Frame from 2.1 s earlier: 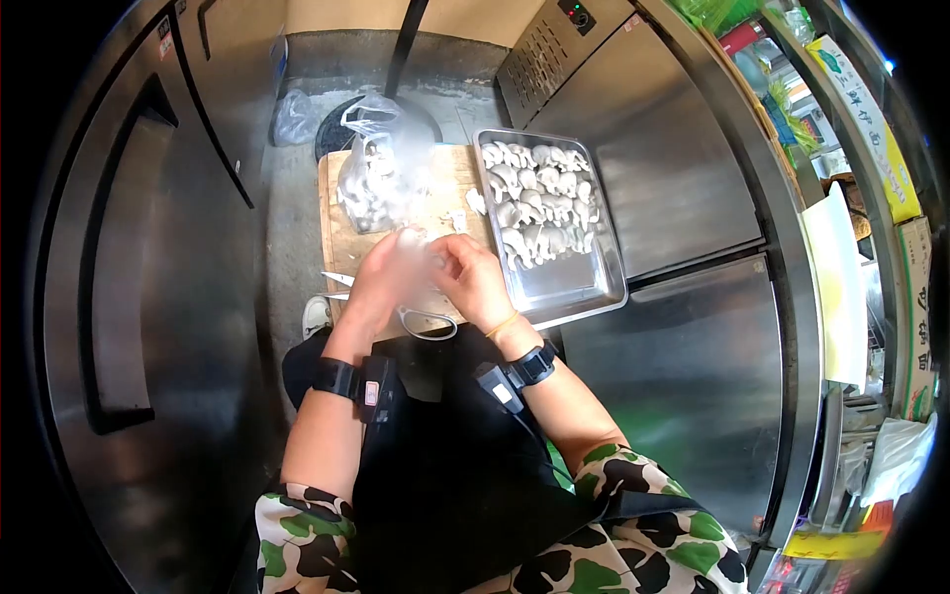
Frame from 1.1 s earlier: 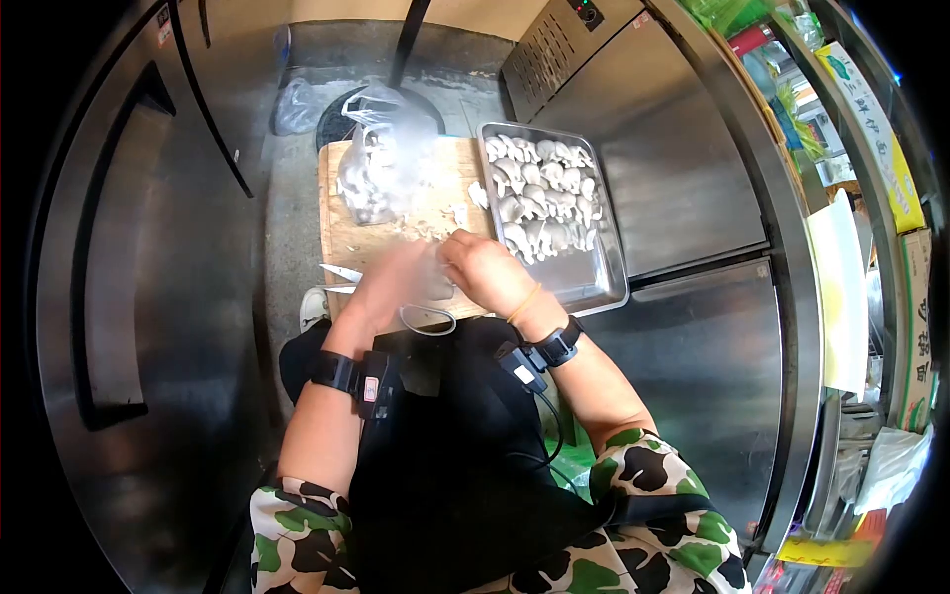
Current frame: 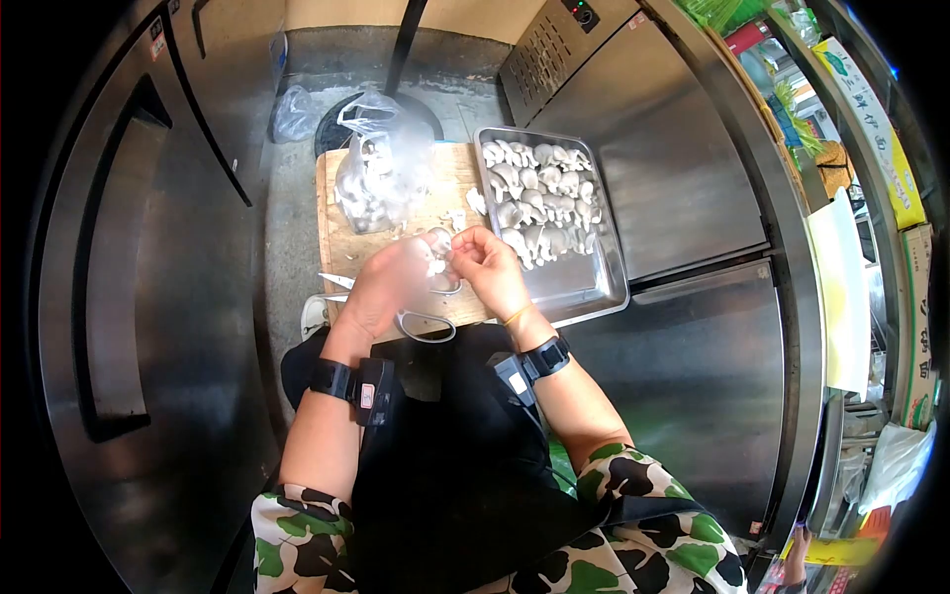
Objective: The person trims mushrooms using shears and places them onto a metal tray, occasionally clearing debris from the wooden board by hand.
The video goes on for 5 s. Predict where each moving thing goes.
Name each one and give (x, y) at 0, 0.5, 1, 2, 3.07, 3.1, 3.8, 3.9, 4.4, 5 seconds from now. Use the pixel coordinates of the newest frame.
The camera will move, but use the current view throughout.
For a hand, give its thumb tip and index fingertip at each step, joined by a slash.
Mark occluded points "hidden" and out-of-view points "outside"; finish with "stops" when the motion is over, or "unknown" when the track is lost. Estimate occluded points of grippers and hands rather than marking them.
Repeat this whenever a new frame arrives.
oyster mushroom cluster: (435, 251) (436, 257) (428, 249) (426, 249) (419, 241) (419, 241) (418, 248) (416, 250) (419, 252) (408, 238)
left hand: (423, 262)/(431, 240) (426, 268)/(434, 243) (428, 263)/(433, 237) (430, 266)/(432, 233) (423, 263)/(423, 229) (424, 263)/(424, 229) (428, 265)/(428, 233) (424, 267)/(428, 233) (428, 272)/(431, 239) (410, 255)/(411, 224)
right hand: (450, 253)/(452, 250) (458, 247)/(453, 248) (442, 260)/(447, 253) (442, 262)/(443, 257) (443, 254)/(442, 249) (441, 255)/(440, 248) (432, 260)/(436, 258) (431, 262)/(435, 260) (441, 263)/(446, 259) (458, 251)/(454, 252)

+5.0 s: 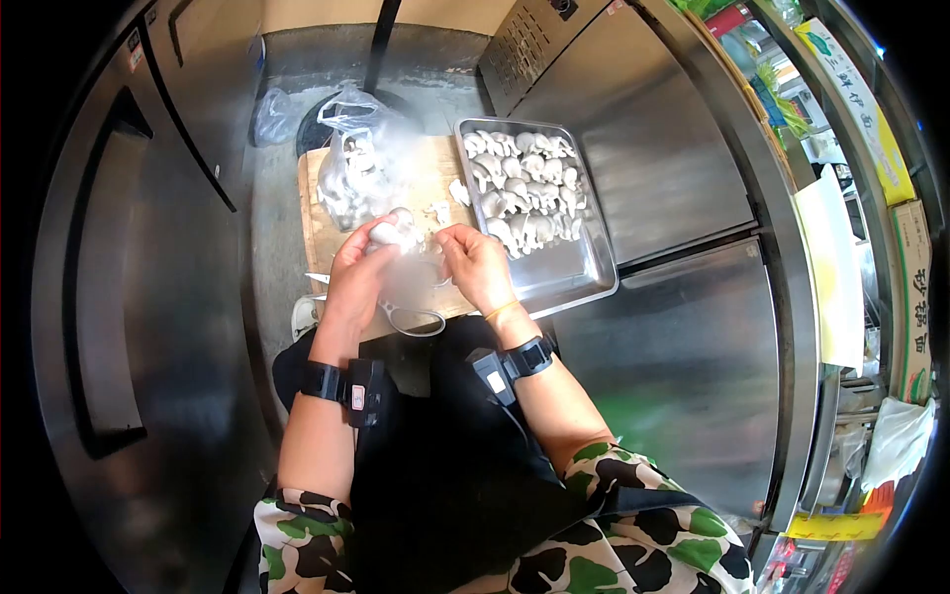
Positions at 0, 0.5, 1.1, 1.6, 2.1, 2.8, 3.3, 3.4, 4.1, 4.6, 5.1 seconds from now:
oyster mushroom cluster: (392, 232) (397, 241) (402, 242) (416, 247) (409, 249) (408, 253) (393, 242) (394, 240) (400, 245) (412, 256) (396, 244)
small oyster mushroom: hidden (452, 218) (592, 229) (580, 226) (580, 226) (580, 226) hidden hidden hidden hidden hidden
small oyster mushroom: hidden hidden hidden hidden hidden (436, 234) (572, 223) (596, 222) (587, 222) stops
left hand: (395, 248)/(394, 217) (400, 252)/(401, 222) (404, 247)/(404, 232) (412, 253)/(414, 236) (413, 258)/(409, 242) (413, 255)/(413, 236) (399, 252)/(394, 218) (398, 251)/(396, 219) (404, 251)/(401, 228) (411, 263)/(408, 233) (395, 250)/(390, 232)
right hand: (442, 242)/(439, 244) (465, 233)/(461, 231) (596, 236)/(596, 237) (558, 243)/(559, 244) (432, 271)/(426, 257) (427, 254)/(432, 257) (566, 227)/(569, 226) (587, 231)/(589, 232) (561, 228)/(558, 222) (439, 255)/(439, 253) (514, 230)/(513, 229)

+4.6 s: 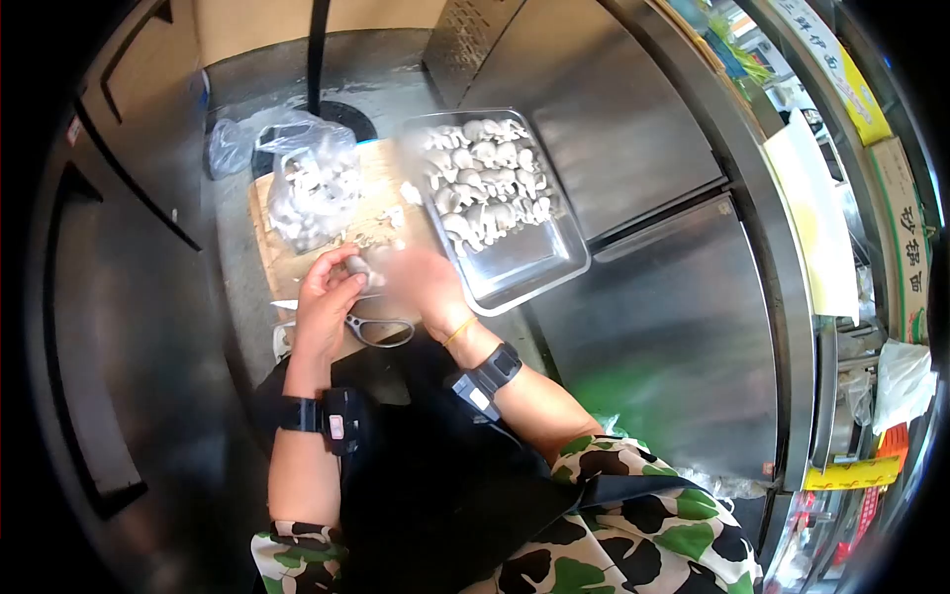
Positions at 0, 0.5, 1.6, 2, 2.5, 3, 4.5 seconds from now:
oyster mushroom cluster: (364, 270) (347, 261) (350, 256) (357, 257) stops
broad-capped oyster mushroom: hidden (455, 215) (550, 205) (547, 210) (546, 223) (550, 217) (550, 199)
left hand: (362, 278)/(356, 248) (346, 267)/(340, 250) (352, 266)/(346, 243) stops
right hand: (390, 264)/(391, 262) (466, 225)/(464, 224) (555, 207)/(555, 207) (543, 221)/(549, 216) (546, 234)/(554, 227) (546, 236)/(547, 228) (548, 212)/(552, 203)

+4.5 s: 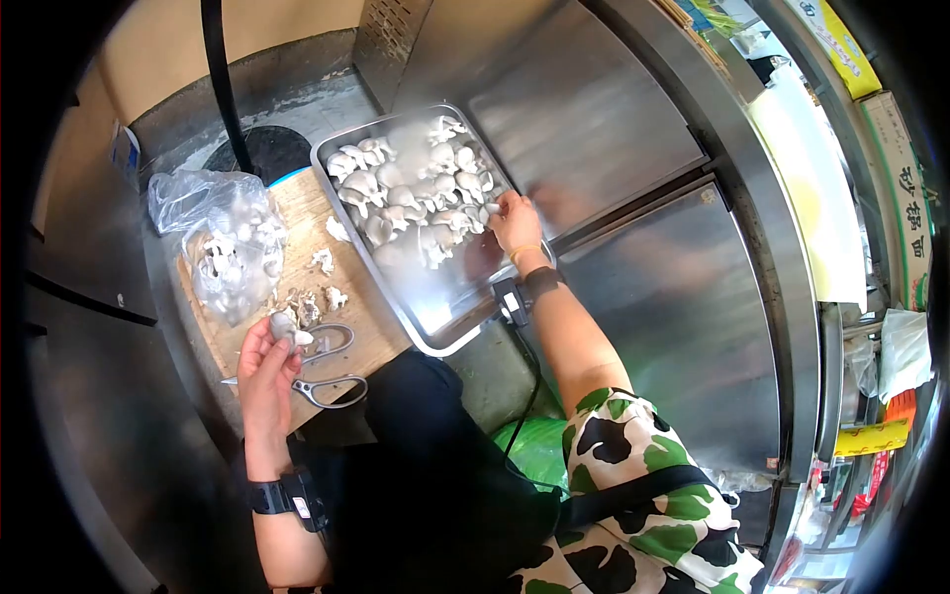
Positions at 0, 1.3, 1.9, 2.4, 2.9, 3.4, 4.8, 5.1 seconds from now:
oyster mushroom cluster: (288, 327) (285, 329) (287, 329) (294, 327) (303, 328) (480, 218) (470, 214) (470, 214)
broad-capped oyster mushroom: (496, 205) (475, 206) (503, 196) (495, 201) stops
left hand: (282, 341)/(274, 317) (281, 341)/(276, 320) (282, 340)/(276, 320) (286, 342)/(279, 320) (294, 344)/(290, 331) (281, 340)/(282, 323) (271, 504)/(271, 496) (273, 487)/(273, 482)
right hand: (498, 217)/(502, 206) (461, 207)/(474, 206) (514, 204)/(515, 206) (499, 219)/(499, 216) (320, 351)/(319, 341) (483, 215)/(482, 214) (341, 359)/(340, 325) (294, 334)/(317, 259)

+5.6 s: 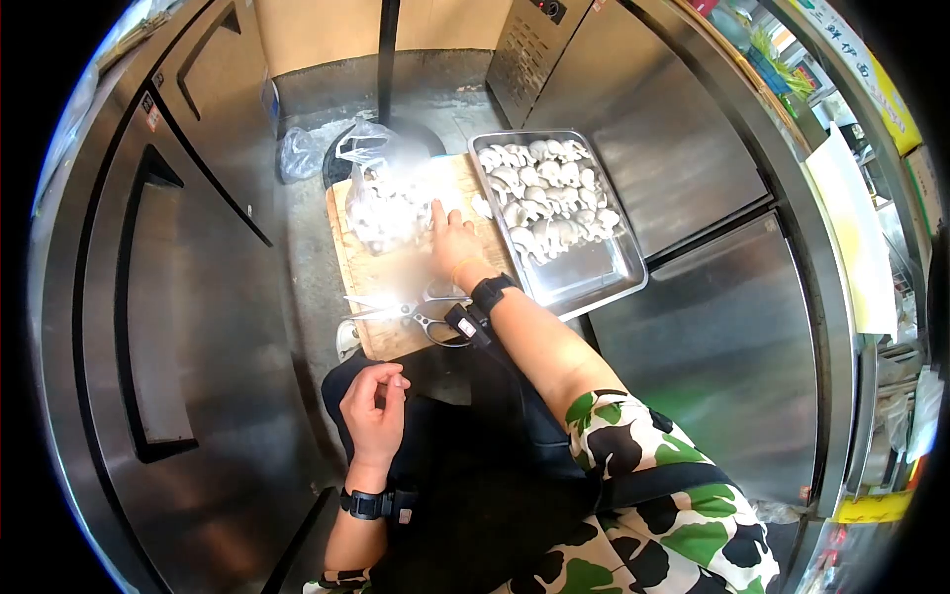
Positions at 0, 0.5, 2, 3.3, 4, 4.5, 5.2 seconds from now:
white mushroom piece: (481, 206) hidden (430, 293) (435, 293) (417, 286) stops
left hand: (396, 377)/(396, 372) (397, 376)/(398, 370) (412, 309)/(411, 285) (430, 317)/(429, 294) (422, 313)/(404, 278) (422, 310)/(408, 283) (418, 297)/(408, 276)
right hand: (425, 257)/(441, 214) (464, 211)/(469, 195) (433, 317)/(430, 295) (443, 305)/(444, 302) (429, 308)/(425, 296) (433, 299)/(434, 298) (440, 285)/(438, 283)

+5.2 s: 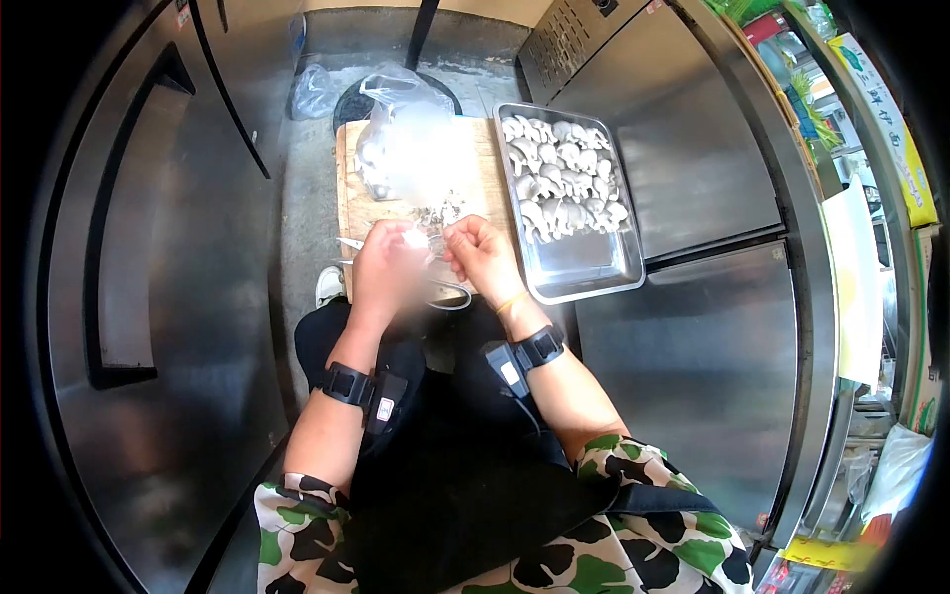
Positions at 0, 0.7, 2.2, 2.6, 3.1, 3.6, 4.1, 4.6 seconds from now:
metal kitchen shears: (407, 267) (407, 267) (419, 262) (434, 265) (427, 265) (418, 257) (408, 264) (408, 264)
white mushroom piece: (416, 238) (420, 239) (355, 225) (378, 223) (396, 228) (386, 229) (413, 248) (406, 249)
left hand: (420, 250)/(413, 226) (417, 245)/(418, 237) (351, 231)/(345, 218) (372, 232)/(366, 218) (395, 234)/(390, 219) (386, 238)/(379, 217) (412, 265)/(412, 242) (408, 254)/(405, 237)
right hand: (445, 241)/(444, 238) (438, 251)/(439, 237) (437, 288)/(439, 268) (420, 301)/(437, 282) (417, 293)/(439, 282) (427, 285)/(442, 271) (422, 261)/(425, 248) (437, 241)/(434, 244)

